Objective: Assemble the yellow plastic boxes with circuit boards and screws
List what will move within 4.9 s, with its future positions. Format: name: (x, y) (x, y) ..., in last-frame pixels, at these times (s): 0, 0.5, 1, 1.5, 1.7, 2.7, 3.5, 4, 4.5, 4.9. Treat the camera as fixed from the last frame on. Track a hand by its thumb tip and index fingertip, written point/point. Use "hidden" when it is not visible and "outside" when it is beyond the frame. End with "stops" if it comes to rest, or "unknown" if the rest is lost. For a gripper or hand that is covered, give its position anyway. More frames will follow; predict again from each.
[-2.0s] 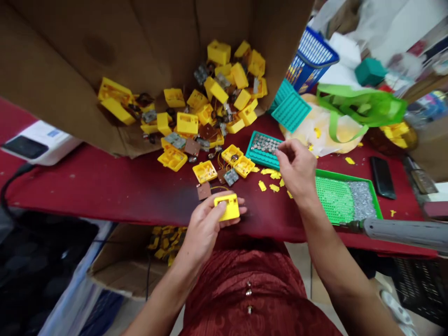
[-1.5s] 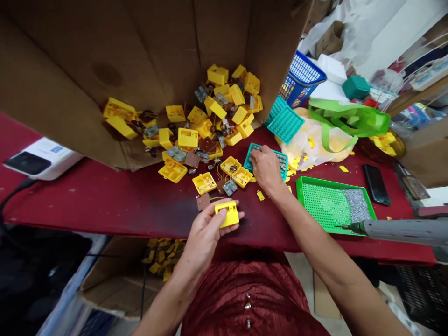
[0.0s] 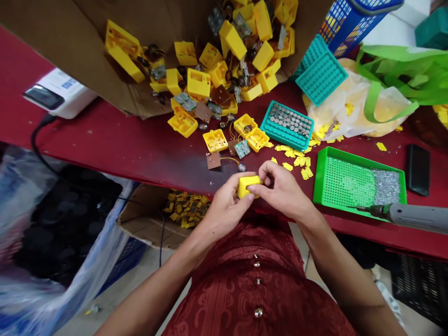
yellow plastic box: (249, 186) (248, 187) (242, 186) (242, 184) (242, 183) (251, 182) (260, 197) (280, 194) (292, 196) (292, 193)
gray electric screwdriver: (419, 217) (419, 217) (419, 217) (419, 217) (419, 217) (419, 217) (419, 217) (419, 217) outside outside
small yellow battery cover: hidden hidden hidden hidden (272, 160) (253, 179) (259, 196) (280, 191) (292, 193) (291, 190)
left hand: (259, 193)/(257, 177) (257, 187)/(256, 174) (252, 185)/(249, 172) (249, 182)/(245, 169) (249, 181)/(244, 167) (257, 184)/(255, 173) (274, 205)/(266, 186) (292, 201)/(280, 183) (306, 200)/(292, 185) (306, 197)/(292, 183)
right hand: (250, 187)/(262, 181) (265, 183)/(267, 187) (277, 166)/(272, 166) (282, 159)/(274, 159) (276, 157)/(272, 157) (256, 183)/(261, 179) (262, 194)/(264, 191) outside outside/(441, 161) (447, 171)/(429, 165)

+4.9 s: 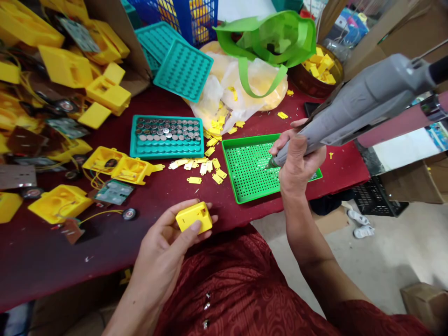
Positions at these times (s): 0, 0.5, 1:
gray electric screwdriver: (357, 105) (353, 103) (352, 114)

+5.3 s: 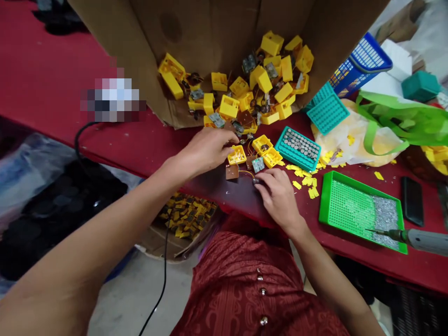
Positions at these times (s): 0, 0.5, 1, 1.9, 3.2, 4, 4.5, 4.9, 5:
yellow plastic box: (237, 155) hidden hidden (268, 195) (278, 206) (281, 216) (255, 206) (246, 209) (247, 210)
small wired circuit board: (232, 172) hidden hidden hidden (288, 194) (291, 201) (272, 194) (255, 226) (250, 229)
small round speaker: (256, 180) (268, 182) (273, 183) (288, 198) (283, 212) hidden hidden (250, 214) (251, 216)
right hand: (258, 183)/(253, 179) (270, 178)/(265, 177) (277, 183)/(270, 181) (290, 196)/(287, 196) (291, 213)/(295, 196) (309, 201)/(292, 208) (276, 200)/(276, 197) (264, 225)/(257, 225) (261, 230)/(253, 230)

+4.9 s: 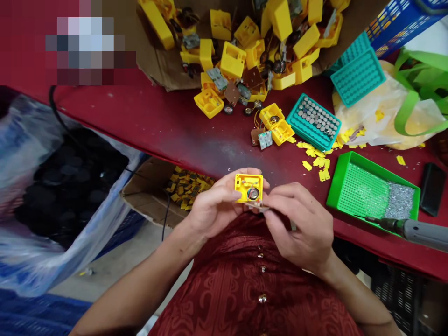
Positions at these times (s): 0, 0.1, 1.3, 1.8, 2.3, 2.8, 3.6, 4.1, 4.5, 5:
yellow plastic box: (249, 189) (249, 189) (260, 193) (258, 196) (258, 187) (261, 187) (265, 191) (266, 194) (272, 193) (296, 189)
small wired circuit board: (258, 207) (251, 210) (269, 185) (261, 215) (257, 215) (259, 205) (266, 196) (267, 195) (271, 194) (296, 189)
small round speaker: (253, 194) (254, 196) hidden (262, 204) (265, 195) (263, 194) hidden hidden hidden hidden
left hand: (250, 193)/(258, 175) (254, 191)/(259, 177) (278, 192)/(271, 180) (258, 214)/(272, 184) (271, 193)/(269, 173) (265, 189)/(268, 171) (270, 205)/(274, 171) (273, 191)/(272, 170) (278, 191)/(277, 173) (304, 188)/(298, 174)
right hand: (268, 206)/(261, 206) (264, 211)/(256, 212) (276, 188)/(271, 188) (272, 217)/(265, 218) (271, 218)/(260, 214) (270, 208)/(264, 207) (276, 191)/(269, 194) (283, 193)/(276, 185) (289, 197)/(278, 194) outside

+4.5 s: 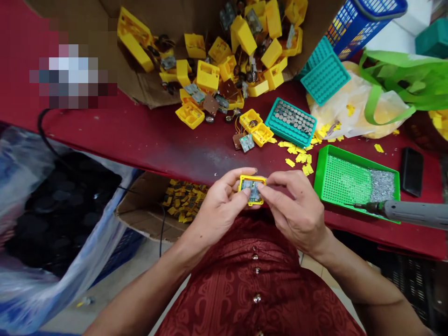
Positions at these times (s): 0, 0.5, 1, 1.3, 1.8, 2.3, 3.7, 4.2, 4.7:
yellow plastic box: (252, 190) (279, 186) (294, 191) (302, 190) (302, 186) (302, 186) (301, 202) stops
small wired circuit board: (252, 191) (279, 186) (294, 191) (302, 190) (302, 186) (302, 186) (302, 203) (303, 205) (303, 207)
gray electric screwdriver: (417, 213) (417, 213) outside outside outside outside outside outside outside
left hand: (258, 189)/(257, 172) (285, 183)/(280, 171) (307, 189)/(296, 177) (312, 186)/(302, 177) (311, 182)/(302, 174) (311, 182)/(303, 173) (312, 201)/(305, 187) (315, 206)/(312, 193) (310, 209)/(315, 200)
right hand: (268, 193)/(257, 191) (420, 238)/(434, 237) (430, 181)/outside (436, 164)/(446, 153) (423, 162)/(420, 157) (419, 161)/(416, 155) outside/(425, 172) outside/(419, 176) unknown

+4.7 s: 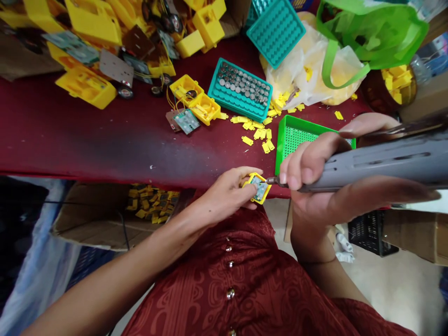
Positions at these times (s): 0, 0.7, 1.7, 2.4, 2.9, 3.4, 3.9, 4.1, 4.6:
yellow plastic box: (257, 189) (257, 180) (303, 182) (274, 164) (260, 174) (257, 171) (262, 169) (261, 171) (262, 178)
small wired circuit board: (258, 189) (261, 184) hidden (273, 165) (260, 175) (258, 171) (262, 169) (261, 171) (262, 179)
gray electric screwdriver: (399, 159) (420, 146) outside outside outside (438, 93) (432, 91) (437, 92) (415, 146)
left hand: (265, 191)/(271, 179) (257, 185)/(265, 167) (294, 185)/(312, 174) (290, 161)/(279, 149) (269, 170)/(264, 162) (268, 166)/(260, 158) (274, 165)/(265, 157) (273, 166)/(262, 157) (271, 178)/(264, 168)

